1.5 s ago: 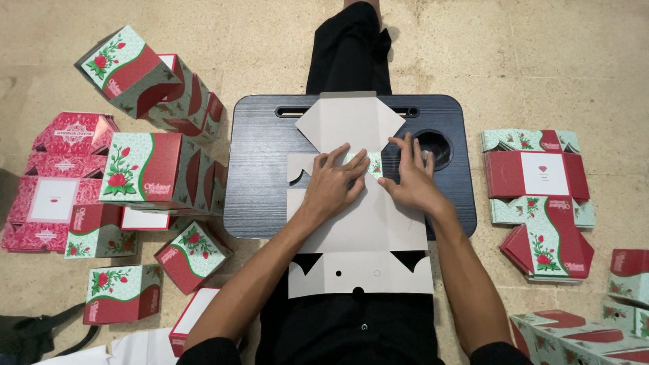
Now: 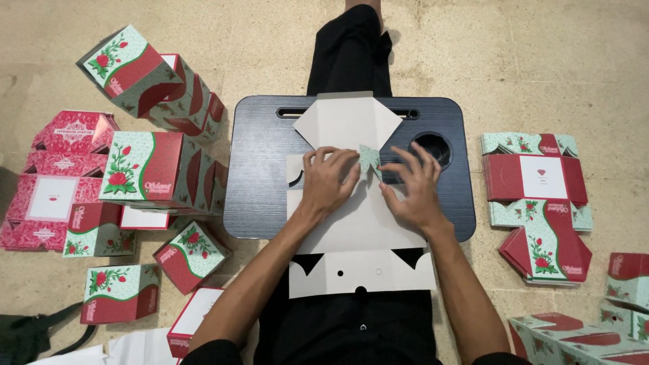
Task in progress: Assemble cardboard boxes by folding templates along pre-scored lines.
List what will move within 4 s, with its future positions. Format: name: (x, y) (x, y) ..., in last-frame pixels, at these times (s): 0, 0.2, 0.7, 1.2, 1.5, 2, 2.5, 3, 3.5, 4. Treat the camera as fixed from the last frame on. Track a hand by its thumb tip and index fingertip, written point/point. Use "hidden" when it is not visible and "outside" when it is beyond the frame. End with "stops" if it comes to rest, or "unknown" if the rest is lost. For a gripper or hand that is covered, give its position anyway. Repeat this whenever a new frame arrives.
left hand: (359, 167)/(358, 155) (369, 183)/(378, 162) (375, 189)/(378, 170) (339, 175)/(341, 162) (299, 186)/(272, 156) (307, 183)/(308, 161) (341, 193)/(346, 175) (323, 178)/(335, 172) (334, 182)/(334, 171) (334, 187)/(333, 175)
right hand: (379, 187)/(382, 174) (371, 211)/(366, 207) (365, 205)/(368, 192) (358, 209)/(357, 181) (358, 210)/(356, 182) (360, 199)/(358, 179) (360, 199)/(354, 173) (359, 195)/(353, 183) (360, 193)/(353, 181) (360, 190)/(353, 179)

